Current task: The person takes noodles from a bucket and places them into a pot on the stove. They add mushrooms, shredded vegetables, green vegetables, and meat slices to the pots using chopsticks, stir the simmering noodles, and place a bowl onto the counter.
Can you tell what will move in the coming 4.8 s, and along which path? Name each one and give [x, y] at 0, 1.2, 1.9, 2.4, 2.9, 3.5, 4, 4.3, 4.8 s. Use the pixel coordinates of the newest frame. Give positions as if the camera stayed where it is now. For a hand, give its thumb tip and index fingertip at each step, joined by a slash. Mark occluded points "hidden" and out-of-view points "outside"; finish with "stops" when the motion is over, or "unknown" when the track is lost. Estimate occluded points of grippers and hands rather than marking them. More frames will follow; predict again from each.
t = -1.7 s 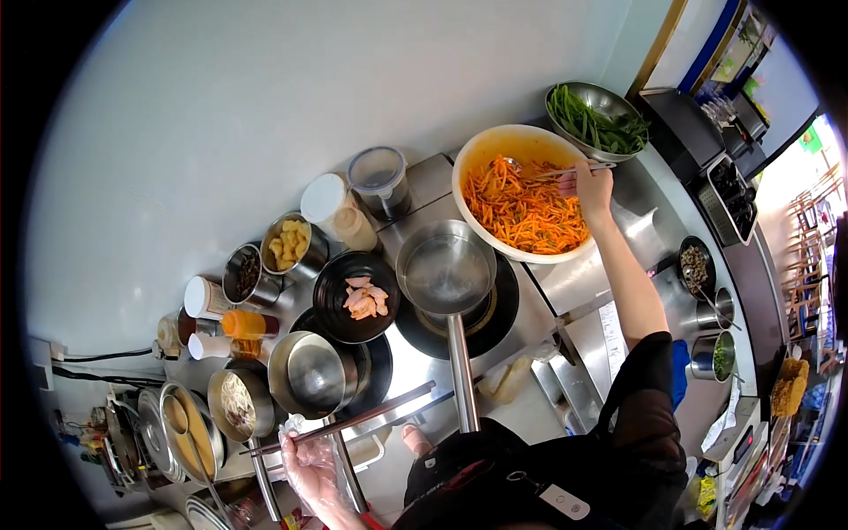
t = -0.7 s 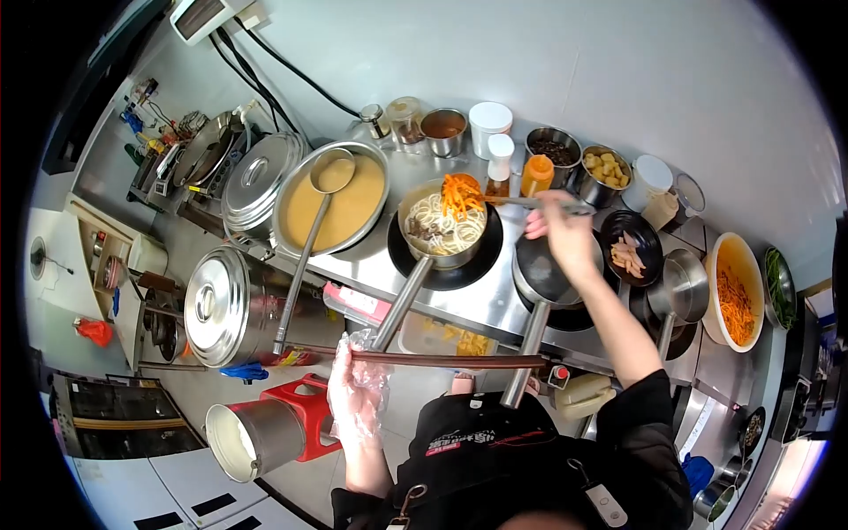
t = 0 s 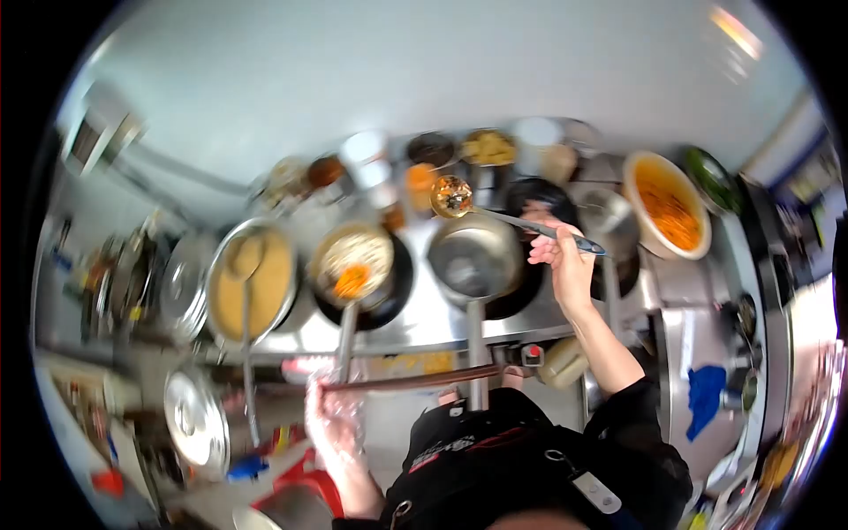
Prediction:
long brown wooden chopsticks: [404, 382] [576, 323] [438, 268] [429, 269] [432, 265] [422, 262] [513, 318] [495, 277] [485, 264]
long metal serving spoon: [517, 221] [657, 222] stops
left hand: [313, 386]/[322, 385] [527, 288]/[539, 290] [281, 391]/[287, 382] [269, 376]/[278, 370] [268, 378]/[276, 372] [282, 395]/[289, 389] [292, 399]/[299, 393] [301, 393]/[309, 387] [280, 402]/[289, 396]
right hand: [563, 226]/[547, 224] [644, 287]/[647, 253] [394, 281]/[391, 274] [363, 282]/[363, 279] [370, 271]/[369, 267] [368, 267]/[366, 260] [451, 297]/[446, 287] [493, 285]/[484, 279] [481, 281]/[464, 262]

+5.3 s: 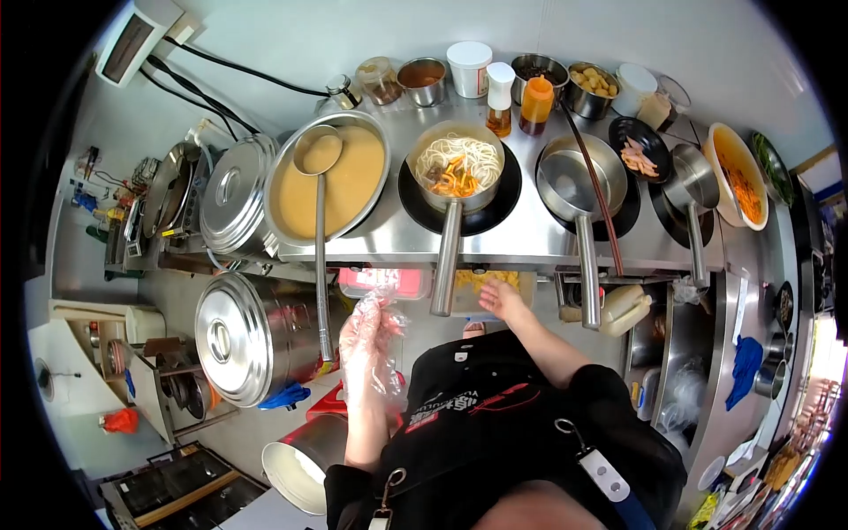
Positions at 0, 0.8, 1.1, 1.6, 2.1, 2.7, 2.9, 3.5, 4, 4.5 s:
long brown wooden chopsticks: [595, 183] [595, 183] [595, 183] [595, 188] [590, 188] [543, 179] [520, 175] [529, 169] [530, 166] [536, 181]
left hand: [373, 305]/[384, 299] [365, 307]/[375, 303] [369, 293]/[379, 290] [379, 263]/[388, 259] [380, 278]/[389, 274] [415, 289]/[412, 289] [402, 293]/[400, 286] [389, 278]/[392, 272] [387, 283]/[393, 280] [396, 278]/[402, 277]
right hand: [487, 275]/[483, 280] [486, 263]/[478, 268] [484, 272]/[478, 276] [616, 204]/[610, 185] [604, 196]/[596, 187] [525, 165]/[524, 158] [491, 157]/[489, 152] [502, 158]/[501, 158] [494, 156]/[495, 158] [504, 165]/[503, 166]

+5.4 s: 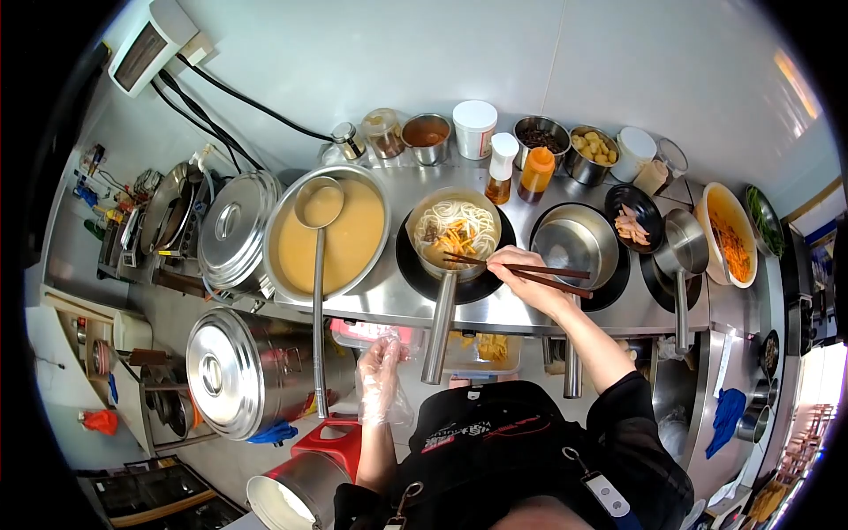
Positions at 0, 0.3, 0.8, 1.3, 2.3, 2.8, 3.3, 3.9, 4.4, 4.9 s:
long brown wooden chopsticks: [518, 269] [519, 269] [540, 279] [605, 279] [681, 332] [771, 402] [807, 302] [808, 267] [809, 310] [809, 316]
left hand: [396, 344]/[402, 344] [395, 343]/[401, 344] [392, 344]/[398, 342] [405, 329]/[410, 327] [453, 327]/[454, 316] [567, 286]/[568, 280] [741, 288]/[738, 289] [772, 221]/[770, 214] [759, 196]/[765, 199] [760, 194]/[759, 196]
right hand: [494, 267]/[494, 268] [494, 268]/[494, 267] [517, 275]/[515, 270] [600, 285]/[598, 274] [673, 314]/[677, 306] [779, 412]/[775, 400] [808, 291]/[806, 289] [809, 258]/[806, 255] [825, 324]/[819, 324] [822, 326]/[816, 326]

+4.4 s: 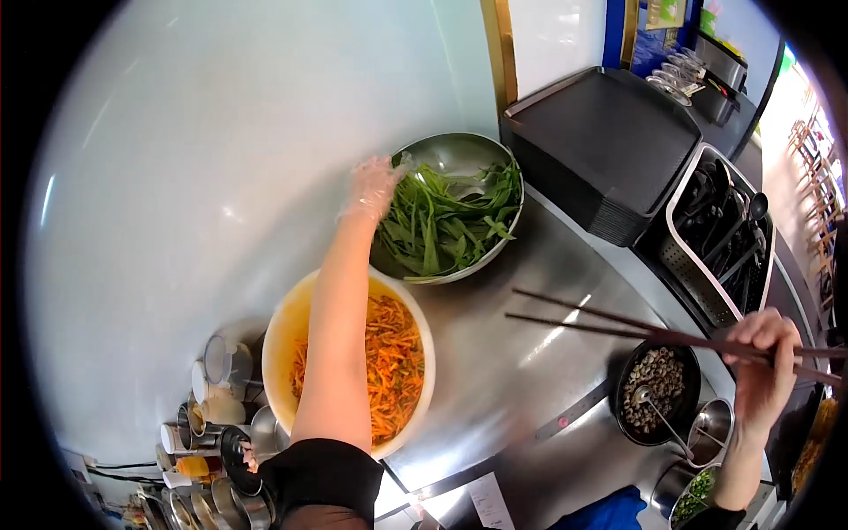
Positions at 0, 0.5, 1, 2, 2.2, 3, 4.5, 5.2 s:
long brown wooden chopsticks: [682, 338] [692, 356] [719, 372] [708, 423] [716, 431] outside [169, 519] [161, 488]
bunch of leafy green vegetables: [437, 205] [424, 207] [412, 187] [416, 210] [342, 149] [147, 520] outside [174, 521]
left hand: [379, 180]/[403, 159] [372, 178]/[380, 179] [317, 172]/[317, 164] [322, 231]/[325, 230] [260, 170]/[264, 167] unknown
right hand: [791, 334]/[759, 348] [782, 341]/[749, 357] [797, 348]/[765, 364] [785, 398]/[748, 412] [789, 404]/[755, 420] outside [174, 527]/[181, 527] [156, 490]/[163, 492]

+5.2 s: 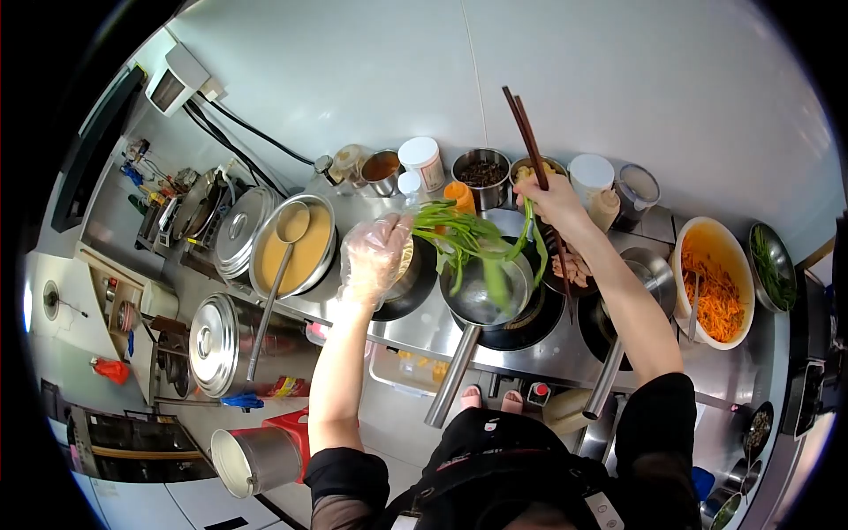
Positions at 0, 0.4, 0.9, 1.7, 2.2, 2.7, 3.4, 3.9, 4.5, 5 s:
long brown wooden chopsticks: [546, 199] [484, 208] [472, 208] [476, 213] [502, 186] [487, 235] [485, 210] [479, 227] [522, 243] [460, 230]
bunch of leafy green vegetables: [466, 238] [475, 246] [473, 252] [475, 257] [457, 238] [381, 207] [449, 240] [468, 266] [446, 256] [452, 267]
left hand: [400, 235]/[410, 215] [423, 227]/[442, 206] [423, 218]/[443, 199] [422, 220]/[438, 204] [389, 227]/[400, 209] [322, 217]/[327, 194] [384, 222]/[395, 207] [407, 237]/[418, 220] [368, 247]/[375, 231] [394, 250]/[400, 237]
right hand: [519, 189]/[521, 200] [471, 222]/[473, 216] [463, 221]/[463, 212] [457, 222]/[462, 219] [485, 198]/[484, 201] [480, 242]/[490, 244] [467, 221]/[466, 219] [457, 236]/[458, 240] [496, 231]/[499, 235] [447, 239]/[450, 237]

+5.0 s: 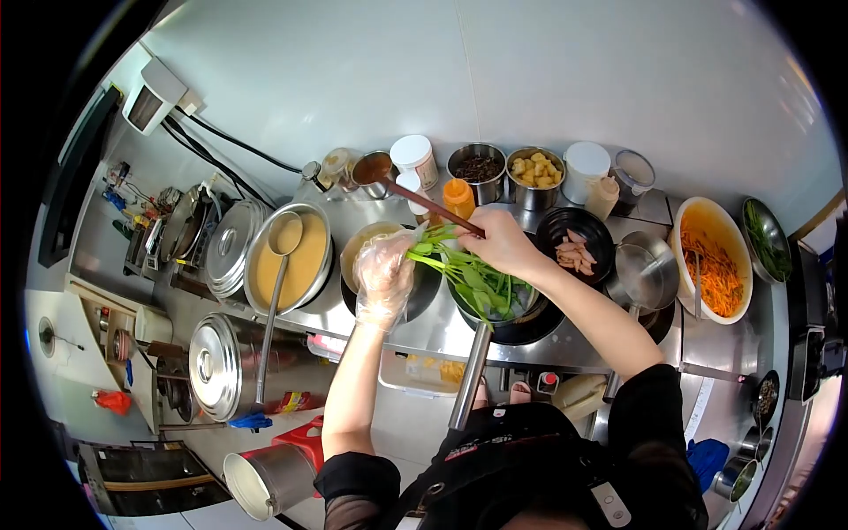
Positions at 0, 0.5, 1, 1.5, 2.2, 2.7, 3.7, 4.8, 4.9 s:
long brown wooden chopsticks: [474, 229] [492, 217] [520, 220] [570, 205] [630, 296] [609, 336] [495, 340] [317, 501] hidden
bunch of leafy green vegetables: [466, 268] [488, 270] [488, 267] [498, 272] [493, 278] stops
left hand: [408, 256]/[414, 242] [428, 248]/[433, 231] [429, 264]/[433, 249] [445, 266]/[451, 256] [404, 252]/[426, 245] [366, 411]/[401, 386] [337, 440]/[368, 408] outside/[285, 518] outside/[279, 523]
right hand: [462, 240]/[464, 237] [474, 232]/[481, 233] [492, 212]/[498, 221] [542, 187]/[548, 211] [604, 304]/[606, 288] [559, 312]/[557, 310] [514, 332]/[497, 299] [280, 486]/[283, 484] [272, 494]/[269, 490]

